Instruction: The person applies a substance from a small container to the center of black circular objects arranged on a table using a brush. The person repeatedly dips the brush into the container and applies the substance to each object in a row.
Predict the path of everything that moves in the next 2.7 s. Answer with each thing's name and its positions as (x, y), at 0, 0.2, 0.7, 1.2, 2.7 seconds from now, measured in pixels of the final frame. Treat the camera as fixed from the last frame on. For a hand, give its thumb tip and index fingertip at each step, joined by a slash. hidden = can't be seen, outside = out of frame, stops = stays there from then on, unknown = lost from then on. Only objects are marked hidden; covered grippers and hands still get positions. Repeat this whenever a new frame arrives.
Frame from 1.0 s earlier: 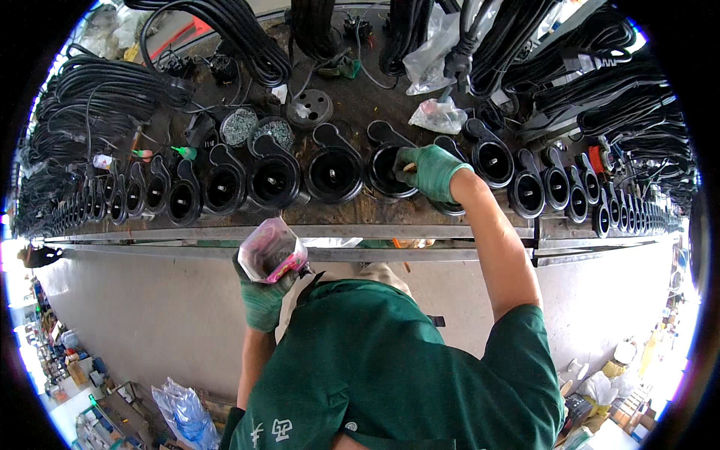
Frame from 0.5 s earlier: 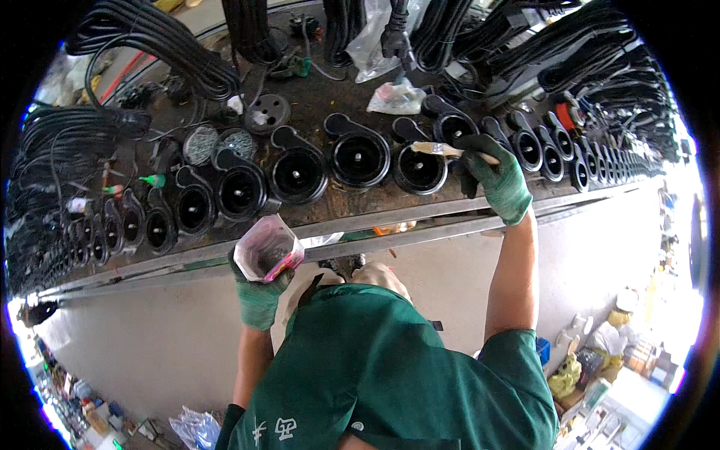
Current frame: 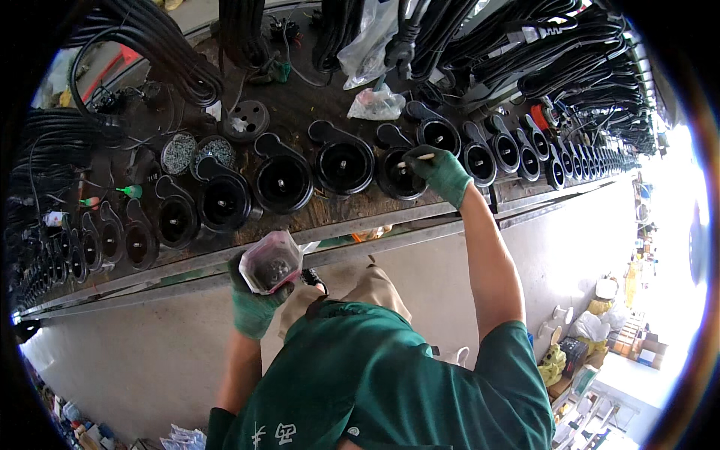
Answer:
small pink plastic container: (271, 263) (291, 268) (379, 261) (400, 243) (405, 230)
wooden-handled brush: (416, 160) (405, 161) (400, 166) (466, 133) (507, 158)
left hand: (294, 286)/(255, 250) (314, 287)/(278, 252) (406, 265)/(365, 240) (428, 252)/(385, 226) (413, 249)/(388, 216)
right hand: (409, 160)/(404, 155) (401, 165)/(398, 164) (412, 169)/(398, 168) (468, 135)/(463, 125) (522, 172)/(513, 157)

